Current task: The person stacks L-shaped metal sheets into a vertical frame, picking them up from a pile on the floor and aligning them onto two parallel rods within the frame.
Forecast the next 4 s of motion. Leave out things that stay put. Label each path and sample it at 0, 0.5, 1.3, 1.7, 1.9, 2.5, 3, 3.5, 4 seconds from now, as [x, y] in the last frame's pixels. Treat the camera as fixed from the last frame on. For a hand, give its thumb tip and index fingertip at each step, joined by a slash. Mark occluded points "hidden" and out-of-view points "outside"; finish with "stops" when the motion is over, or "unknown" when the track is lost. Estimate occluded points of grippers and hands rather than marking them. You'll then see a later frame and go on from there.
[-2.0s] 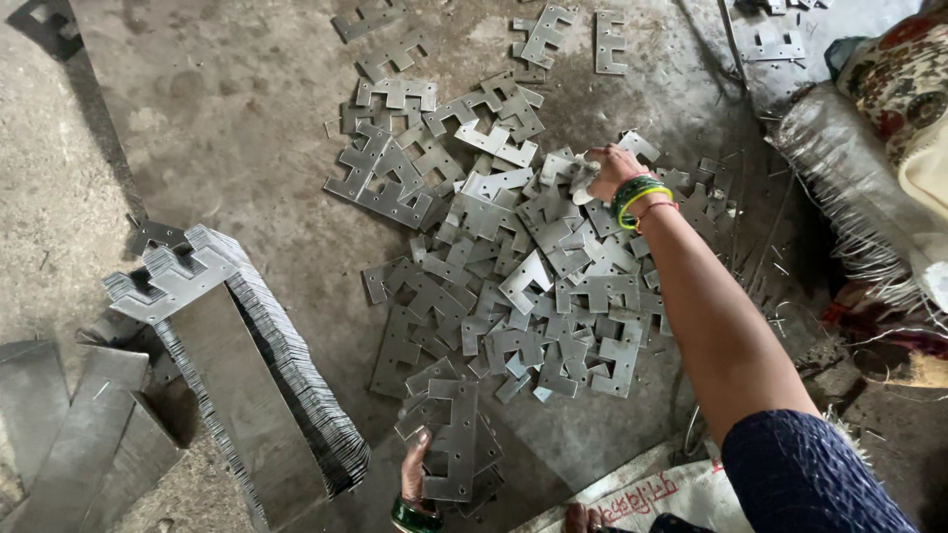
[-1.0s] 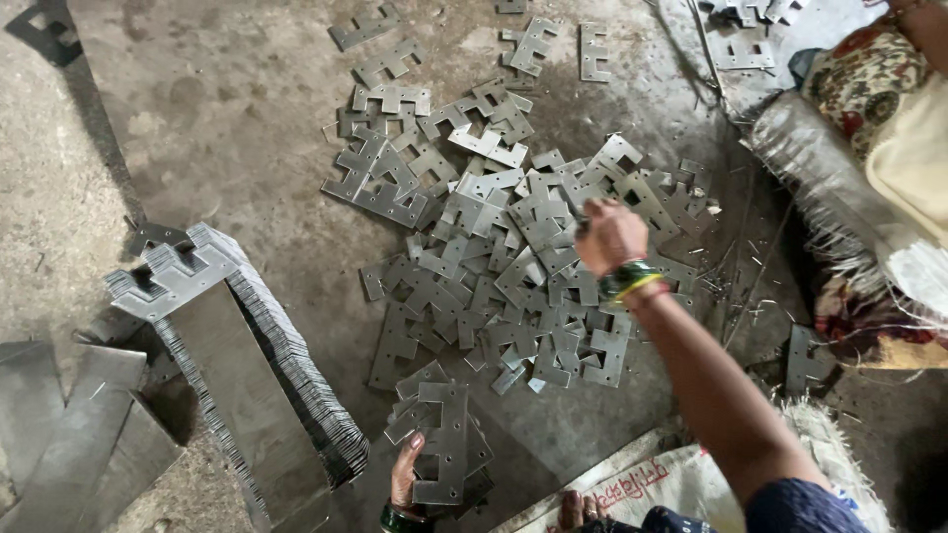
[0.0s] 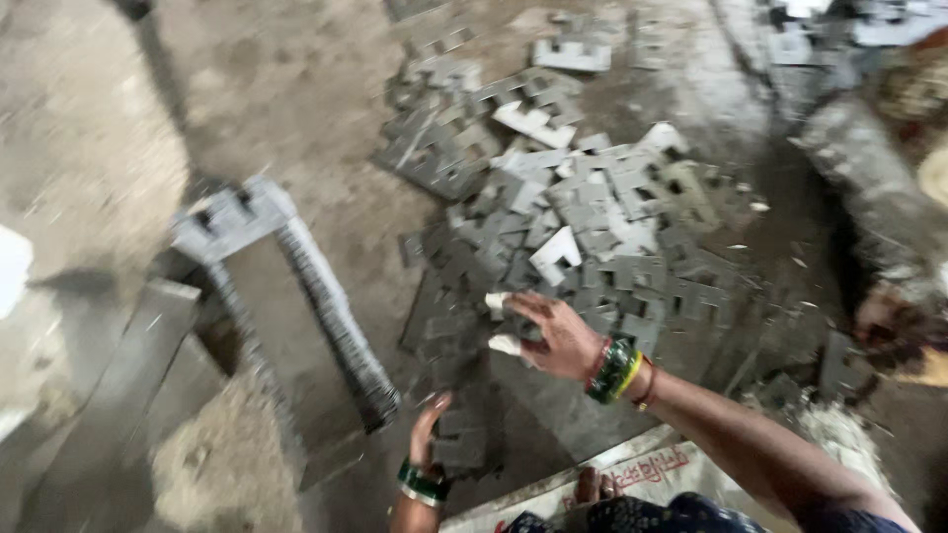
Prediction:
bunch of E-shaped metal sheets: [456, 415] [421, 366] [313, 375] [319, 379] [318, 382] [310, 394] [325, 392] [238, 224] [228, 229]
left hand: [437, 400]/[454, 390] [413, 381]/[425, 361] [264, 384]/[262, 351] [282, 378]/[255, 352] [267, 398]/[239, 365] [221, 416]/[248, 381] [344, 422]/[300, 364] [269, 276]/[233, 224] [498, 218]/[475, 193]
right hand: [511, 351]/[498, 305] [448, 358]/[439, 287] [359, 371]/[318, 320] [376, 369]/[320, 325] [382, 374]/[330, 323] [364, 394]/[328, 338] [357, 402]/[319, 370] [520, 340]/[503, 302] [583, 217]/[605, 196]

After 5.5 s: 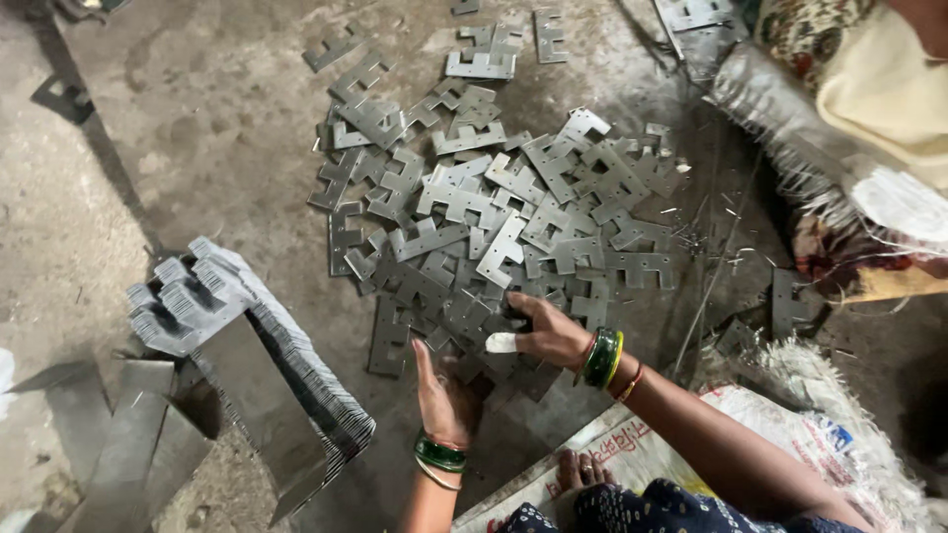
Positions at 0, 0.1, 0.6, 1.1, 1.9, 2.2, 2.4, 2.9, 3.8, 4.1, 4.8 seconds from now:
bunch of E-shaped metal sheets: [486, 341] [489, 343] [489, 367] [496, 297] [506, 282] [510, 277] [500, 279] [500, 291] [513, 304] [514, 300] [502, 320]
left hand: [427, 344]/[465, 340] [449, 348]/[472, 346] [458, 332]/[482, 329] [483, 266]/[488, 266] [497, 248]/[510, 250] [480, 237]/[504, 240] [481, 237]/[505, 245] [493, 268]/[490, 263] [486, 267]/[512, 268] [484, 259]/[514, 267] [490, 295]/[491, 292]
right hand: [503, 341]/[503, 302] [504, 348]/[511, 299] [608, 210]/[617, 187] [552, 189]/[555, 175] [613, 182]/[634, 152] [567, 196]/[559, 191] [571, 150]/[552, 138] [604, 157]/[584, 148] [609, 208]/[598, 189] [616, 207]/[610, 167] [577, 223]/[540, 208]

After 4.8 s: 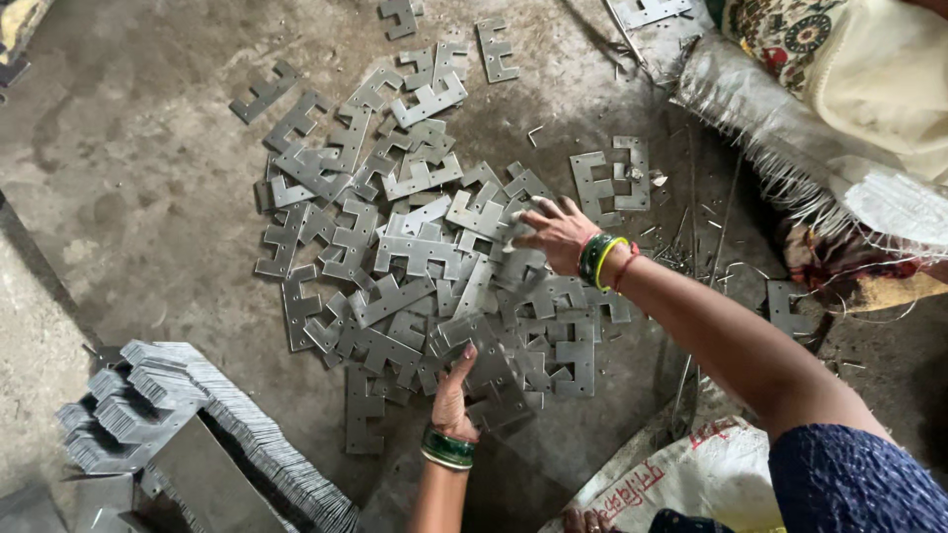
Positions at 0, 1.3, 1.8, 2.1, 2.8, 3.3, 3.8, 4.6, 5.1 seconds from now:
bunch of E-shaped metal sheets: [483, 373] [483, 426] [485, 452] [497, 432] [513, 430] [516, 422] [498, 435] [492, 445] [488, 445]
left hand: [466, 351]/[469, 341] [466, 419]/[478, 393] [463, 432]/[477, 413] [442, 407]/[470, 388] [485, 404]/[510, 396] [479, 406]/[505, 396] [474, 424]/[500, 402] [450, 425]/[479, 411] [450, 430]/[485, 414]
right hand: [551, 253]/[510, 242] [565, 310]/[558, 274] [561, 364]/[592, 329] [569, 388]/[549, 374] [631, 346]/[642, 305] [600, 328]/[580, 284] [586, 285]/[574, 269] [593, 268]/[556, 256] [588, 270]/[554, 262]

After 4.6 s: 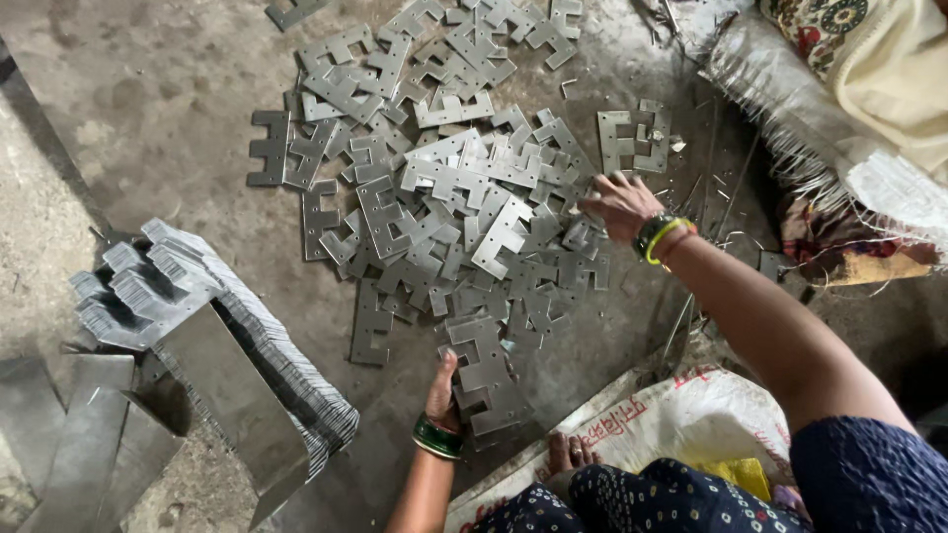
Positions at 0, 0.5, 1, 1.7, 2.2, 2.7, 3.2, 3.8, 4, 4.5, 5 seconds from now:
bunch of E-shaped metal sheets: [486, 378] [483, 374] [479, 351] [463, 356] [454, 359] [451, 375] [441, 388] stops
left hand: [449, 353]/[476, 346] [450, 356]/[482, 348] [438, 334]/[473, 325] [422, 351]/[452, 334] [406, 361]/[435, 338] [405, 372]/[429, 359] [388, 373]/[429, 357] [391, 377]/[426, 353] [391, 377]/[430, 355] [388, 380]/[423, 361] [372, 388]/[404, 360]
right hand: [605, 221]/[571, 206] [600, 221]/[569, 210] [546, 266]/[520, 256] [504, 247]/[491, 216] [488, 273]/[483, 238] [494, 274]/[481, 242] [508, 300]/[492, 273] [541, 298]/[506, 299] [535, 295]/[512, 299] [492, 312]/[498, 268] [488, 313]/[480, 274]

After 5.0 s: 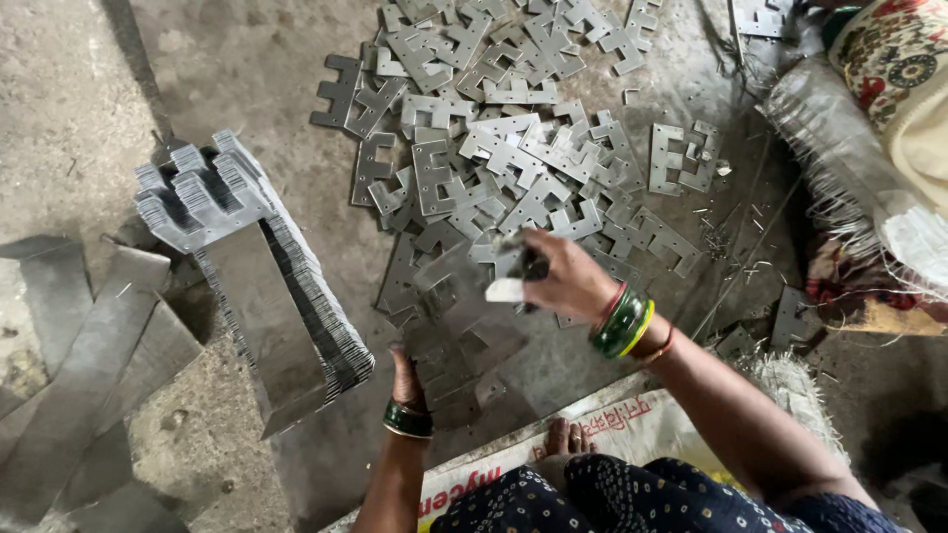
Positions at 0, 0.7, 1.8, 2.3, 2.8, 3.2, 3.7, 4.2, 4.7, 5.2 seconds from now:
bunch of E-shaped metal sheets: [452, 355] [448, 350] [441, 346] [446, 343] [442, 324] [450, 327] [470, 324] [458, 319] [461, 312] [308, 312]
left hand: [387, 341]/[417, 325] [394, 339]/[418, 331] [386, 343]/[435, 322] [386, 342]/[440, 323] [386, 327]/[436, 309] [396, 326]/[446, 309] [416, 320]/[468, 307] [398, 329]/[451, 302] [401, 316]/[444, 307] [304, 303]/[296, 276]
right hand: [521, 285]/[519, 248] [569, 247]/[562, 233] [597, 265]/[595, 229] [597, 250]/[643, 226] [594, 250]/[646, 233] [629, 258]/[656, 243] [585, 251]/[590, 245] [552, 207]/[525, 198] [487, 278]/[463, 223] [343, 309]/[322, 231]

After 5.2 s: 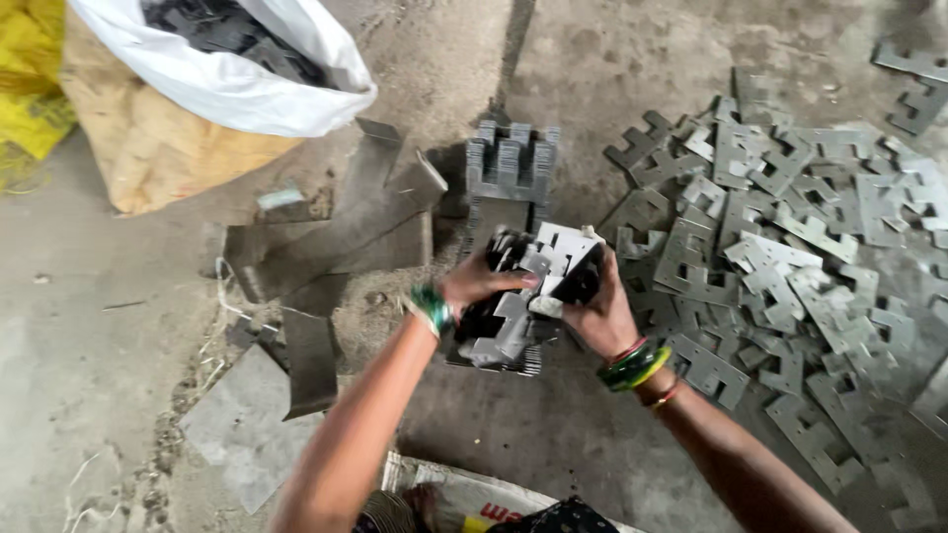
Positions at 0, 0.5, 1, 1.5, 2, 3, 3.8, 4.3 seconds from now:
bunch of E-shaped metal sheets: [526, 292] [513, 299] [509, 301] [484, 264] [494, 299] [481, 292] [508, 315] [499, 315]
left hand: [532, 284]/[527, 259] [518, 299]/[515, 279] [521, 294]/[509, 283] [495, 264]/[488, 234] [498, 288]/[488, 260] [500, 279]/[482, 268] [533, 324]/[505, 278] [545, 278]/[501, 277]
right hand: [558, 309]/[583, 240] [538, 307]/[567, 267] [553, 306]/[564, 278] [512, 297]/[539, 250] [515, 319]/[526, 286] [510, 325]/[526, 306] [542, 342]/[575, 307] [519, 325]/[545, 249]

